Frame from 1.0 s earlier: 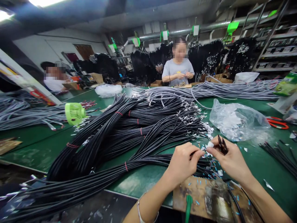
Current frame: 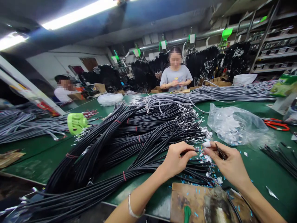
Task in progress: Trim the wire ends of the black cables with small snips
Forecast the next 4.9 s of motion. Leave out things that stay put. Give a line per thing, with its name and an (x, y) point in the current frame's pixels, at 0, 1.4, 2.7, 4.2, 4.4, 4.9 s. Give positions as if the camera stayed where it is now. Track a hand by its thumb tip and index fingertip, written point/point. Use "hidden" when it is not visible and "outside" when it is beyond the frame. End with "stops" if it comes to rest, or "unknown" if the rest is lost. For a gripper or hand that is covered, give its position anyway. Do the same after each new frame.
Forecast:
small black snips: (221, 152) (222, 163) (215, 171) (215, 175) (213, 175) (226, 156)
black cable: (195, 151) (193, 159) (195, 161) (196, 162) (196, 161) hidden
left hand: (196, 152)/(196, 152) (194, 162)/(193, 161) (194, 163)/(192, 175) (194, 163)/(196, 169) (196, 163)/(197, 171) (182, 149)/(183, 146)
right hand: (205, 149)/(204, 147) (205, 158)/(203, 147) (203, 164)/(195, 159) (221, 169)/(200, 158) (214, 167)/(200, 159) (213, 150)/(217, 157)

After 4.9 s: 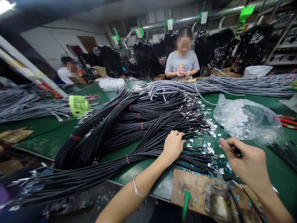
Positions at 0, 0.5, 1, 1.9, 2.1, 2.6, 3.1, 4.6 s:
small black snips: (236, 151) (228, 144) (215, 148) (220, 150) (224, 149) (219, 158) (227, 140) (224, 148)
black cable: (185, 137) (203, 135) (195, 140) (196, 142) (198, 147) (199, 152) (194, 144) (197, 147)
left hand: (185, 140)/(186, 137) (200, 143)/(206, 132) (195, 143)/(196, 144) (196, 143)/(197, 148) (198, 148)/(198, 153) (200, 150)/(193, 164) (196, 141)/(197, 151) (195, 147)/(197, 152)
right hand: (221, 144)/(224, 151) (219, 139)/(217, 139) (207, 144)/(205, 138) (205, 145)/(203, 143) (205, 146)/(206, 151) (209, 153)/(203, 155) (219, 138)/(223, 144) (205, 144)/(206, 154)

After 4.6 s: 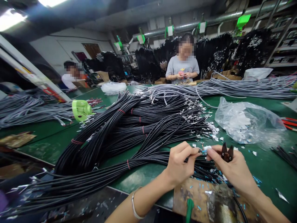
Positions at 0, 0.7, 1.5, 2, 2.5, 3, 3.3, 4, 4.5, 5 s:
small black snips: (227, 153) (224, 157) (220, 160) (222, 162) (222, 161) (223, 163) (227, 160) (221, 152) (227, 157) (221, 158)
left hand: (197, 152)/(199, 158) (203, 154)/(201, 155) (196, 153)/(195, 153) (196, 153)/(197, 153) (196, 153)/(196, 152) (195, 150)/(197, 156) (198, 151)/(197, 165) (200, 153)/(200, 165) (198, 152)/(198, 166) (195, 152)/(200, 155)

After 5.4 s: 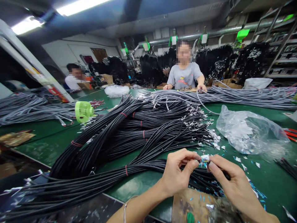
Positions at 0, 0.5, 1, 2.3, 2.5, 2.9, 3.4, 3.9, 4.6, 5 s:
small black snips: (225, 173) (224, 173) (223, 173) (218, 168) (235, 156) (230, 166) (229, 168) (231, 169) (220, 164) (232, 168)
black cable: (199, 161) (200, 161) (198, 160) (201, 165) (195, 161) (197, 162) (200, 165) (201, 165) (202, 169) (198, 163)
left hand: (197, 161)/(201, 161) (199, 163)/(202, 161) (197, 161)/(199, 162) (202, 162)/(197, 177) (200, 158)/(194, 174) (199, 160)/(199, 173) (201, 164)/(198, 170) (203, 168)/(199, 172) (204, 169)/(203, 173) (198, 160)/(199, 173)
right hand: (209, 165)/(201, 160) (208, 165)/(201, 158) (209, 166)/(204, 159) (213, 161)/(212, 165) (226, 151)/(226, 154) (211, 162)/(210, 166) (211, 162)/(210, 166) (210, 163)/(212, 168) (207, 163)/(212, 175) (210, 164)/(206, 157)

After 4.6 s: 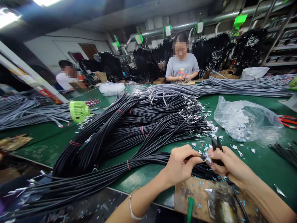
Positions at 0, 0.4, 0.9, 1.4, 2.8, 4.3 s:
small black snips: (217, 152) (229, 154) (229, 160) (230, 160) (226, 153) (227, 153)
left hand: (202, 157)/(201, 162) (197, 150)/(198, 161) (199, 152)/(199, 162) (199, 153)/(199, 161) (199, 154)/(200, 160) (201, 157)/(201, 161)
right hand: (206, 152)/(210, 163) (208, 153)/(204, 146) (208, 155)/(207, 147) (211, 155)/(210, 144) (208, 152)/(207, 146) (211, 153)/(206, 145)

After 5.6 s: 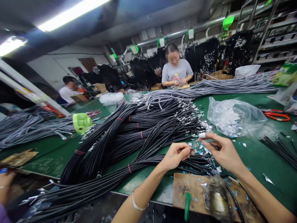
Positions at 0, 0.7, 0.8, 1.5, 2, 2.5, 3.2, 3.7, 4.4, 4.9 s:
small black snips: (216, 146) (208, 155) (208, 153) (209, 150) (208, 146) (212, 146) (207, 149) (208, 153) (212, 149) (210, 156)
black cable: (192, 149) (192, 155) (192, 155) (196, 153) hidden hidden hidden hidden hidden hidden
black cable: hidden hidden hidden hidden (179, 142) (192, 140) (188, 142) (188, 144) (189, 147) (191, 152)
left hand: (193, 149)/(193, 156) (195, 156)/(192, 166) (195, 157)/(192, 166) (196, 156)/(196, 156) (176, 141)/(177, 141) (191, 144)/(194, 135) (185, 143)/(188, 145) (185, 143)/(190, 152) (190, 146)/(191, 154) (193, 153)/(195, 162)
right hand: (202, 142)/(199, 138) (197, 156)/(194, 152) (195, 155)/(194, 153) (200, 150)/(196, 144) (201, 144)/(200, 150) (198, 144)/(199, 147) (198, 147)/(196, 142) (198, 149)/(193, 146) (198, 147)/(197, 145) (200, 153)/(195, 154)

